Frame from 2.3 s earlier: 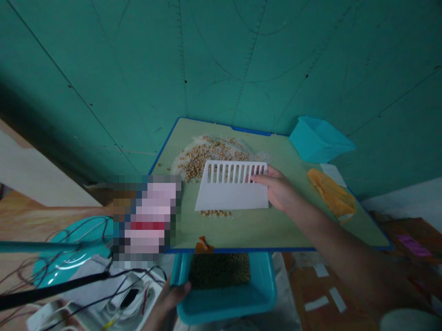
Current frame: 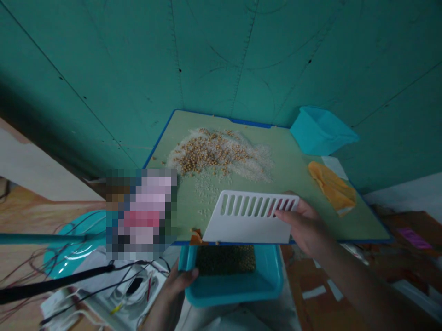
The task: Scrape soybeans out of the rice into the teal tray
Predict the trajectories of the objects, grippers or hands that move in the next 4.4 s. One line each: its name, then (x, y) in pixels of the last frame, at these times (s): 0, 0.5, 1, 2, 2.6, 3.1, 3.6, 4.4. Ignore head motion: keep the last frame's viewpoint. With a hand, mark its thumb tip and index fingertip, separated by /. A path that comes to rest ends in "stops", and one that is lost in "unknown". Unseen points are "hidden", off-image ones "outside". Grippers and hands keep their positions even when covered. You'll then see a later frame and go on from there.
white slotted plastic scraper: (252, 218) (238, 198) (234, 219) (231, 211) (272, 179) (266, 153) (221, 147) (215, 151)
teal tray with green beans: (231, 272) (219, 275) (214, 273) (210, 270) (214, 270) (215, 272) stops
left hand: (194, 266)/(200, 250) (181, 274)/(182, 274) (176, 272)/(181, 262) (175, 263)/(179, 256) (181, 262)/(181, 269) unknown
right hand: (274, 211)/(275, 207) (258, 195)/(261, 189) (258, 212)/(259, 208) (247, 219)/(244, 214) (285, 179)/(286, 180) (283, 157)/(287, 153) (241, 144)/(242, 138) (234, 147)/(234, 141)

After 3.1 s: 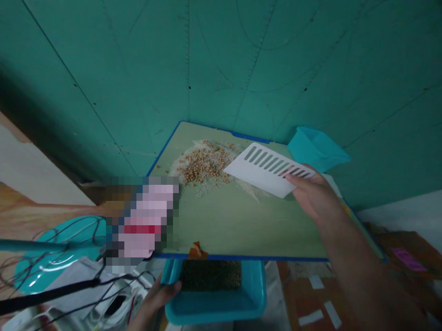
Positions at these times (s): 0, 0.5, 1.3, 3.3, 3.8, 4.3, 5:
white slotted plastic scraper: (268, 169) (225, 161) (219, 164) (224, 191) (262, 172) (262, 185) (261, 208)
teal tray with green beans: (211, 290) (211, 292) (210, 292) (211, 291) (214, 290) (217, 290) (223, 290)
right hand: (284, 174)/(287, 171) (244, 159)/(245, 153) (238, 161)/(238, 155) (245, 177)/(245, 175) (283, 173)/(286, 168) (279, 184)/(282, 179) (283, 208)/(284, 199)

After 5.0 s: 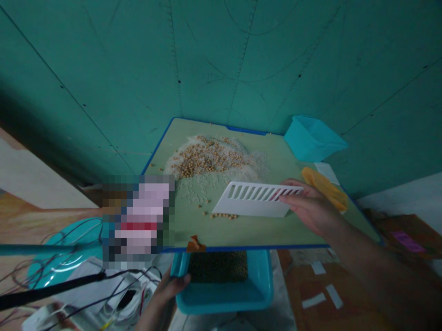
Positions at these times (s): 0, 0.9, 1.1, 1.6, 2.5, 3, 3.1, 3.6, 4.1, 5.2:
white slotted plastic scraper: (255, 200) (251, 214) (251, 218) (258, 226) (242, 186) (232, 188) (232, 190) (232, 202) (241, 212) (254, 228)
left hand: (185, 271)/(187, 271) (189, 269)/(193, 259) (192, 268)/(196, 256) (186, 269)/(191, 251) (179, 274)/(182, 269) (177, 273)/(180, 250) (177, 271)/(180, 250) (177, 271)/(181, 256) (180, 273)/(183, 274) (185, 278)/(191, 264)
right hand: (277, 198)/(278, 190) (271, 205)/(270, 195) (271, 209)/(270, 200) (278, 213)/(277, 204) (258, 181)/(260, 174) (249, 182)/(249, 174) (249, 183)/(248, 174) (250, 192)/(249, 184) (258, 201)/(256, 192) (277, 223)/(278, 213)

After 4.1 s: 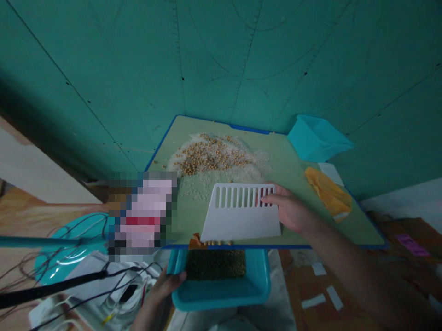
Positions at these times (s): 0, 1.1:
white slotted plastic scraper: (243, 211) (256, 227)
left hand: (182, 269)/(184, 271) (186, 275)/(193, 261)
right hand: (261, 200)/(259, 191) (280, 222)/(281, 213)

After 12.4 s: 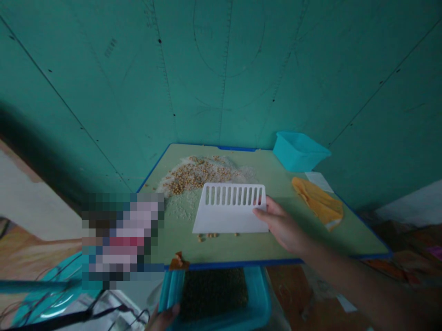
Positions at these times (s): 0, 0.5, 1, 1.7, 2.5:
white slotted plastic scraper: (231, 208) (228, 221) (231, 240) (240, 190) (234, 205)
right hand: (253, 210)/(252, 201) (251, 223)/(250, 218) (258, 238)/(255, 235) (256, 195)/(257, 186) (253, 209)/(253, 201)

